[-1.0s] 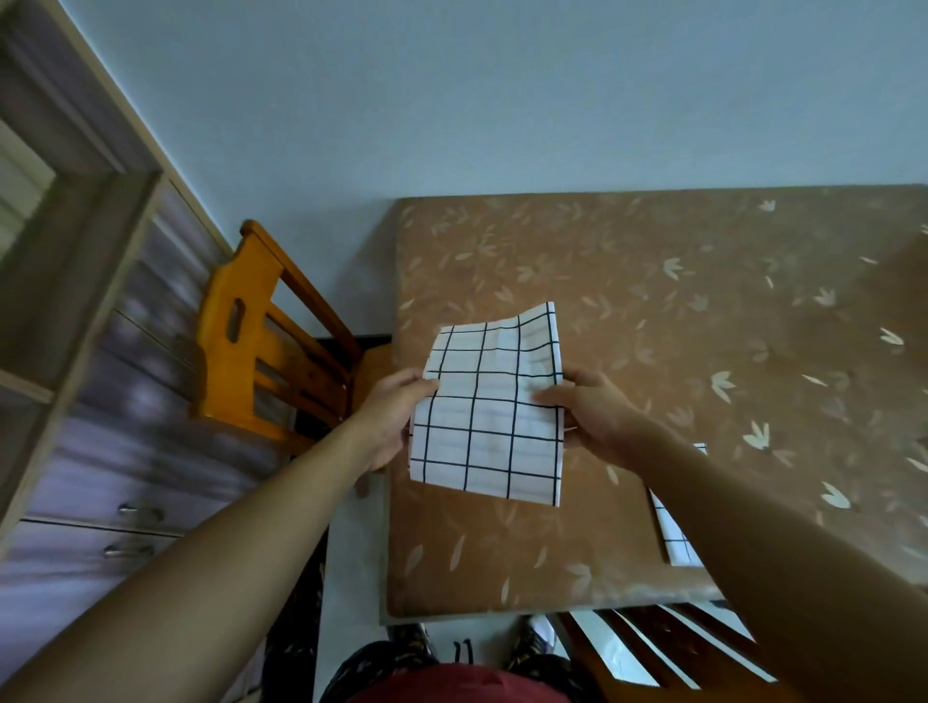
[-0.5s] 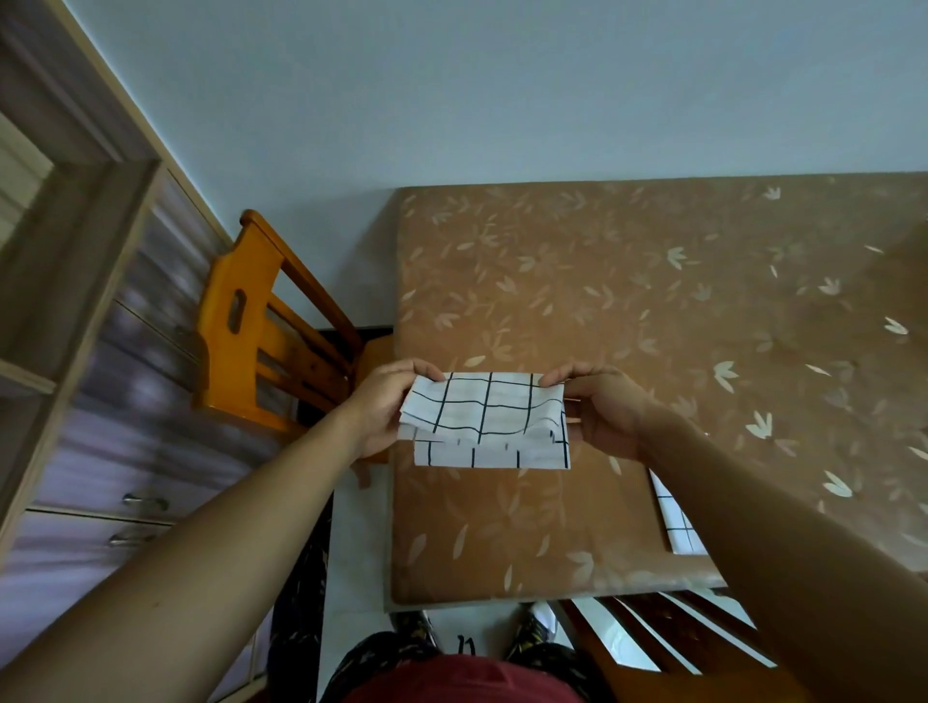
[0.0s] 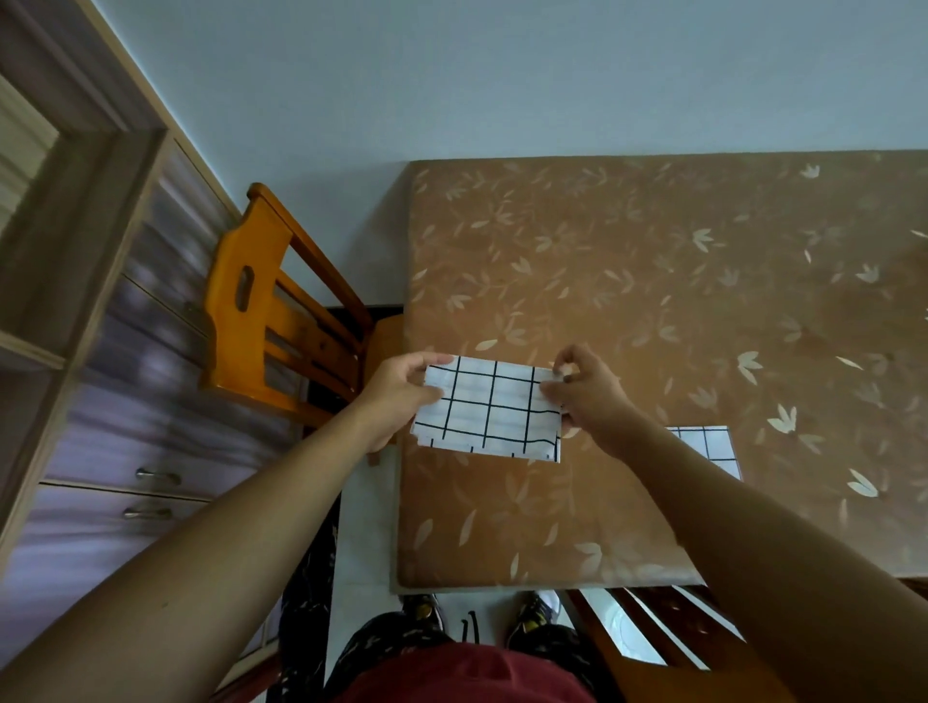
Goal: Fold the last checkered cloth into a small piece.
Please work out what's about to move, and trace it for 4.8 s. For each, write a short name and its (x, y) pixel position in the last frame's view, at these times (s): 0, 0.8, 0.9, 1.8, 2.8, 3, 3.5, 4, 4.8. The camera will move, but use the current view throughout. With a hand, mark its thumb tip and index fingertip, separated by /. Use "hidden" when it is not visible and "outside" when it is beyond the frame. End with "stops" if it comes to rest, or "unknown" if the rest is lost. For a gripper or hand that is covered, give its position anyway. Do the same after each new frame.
white checkered cloth: (489, 409) (487, 445) (487, 447) (486, 449) (484, 451) (488, 450) (496, 448) (484, 428) (468, 318)
left hand: (440, 392)/(452, 360) (447, 468)/(447, 420) (446, 475)/(447, 430) (482, 467)/(465, 421) (483, 470)/(468, 425) (464, 434)/(456, 412) (457, 437)/(457, 439) (445, 434)/(449, 406) (434, 335)/(428, 307)
right hand: (551, 389)/(555, 377) (544, 447)/(519, 419) (547, 454)/(521, 422) (498, 462)/(497, 418) (490, 462)/(500, 413) (522, 432)/(526, 407) (530, 418)/(530, 420) (531, 437)/(519, 412) (511, 331)/(503, 306)

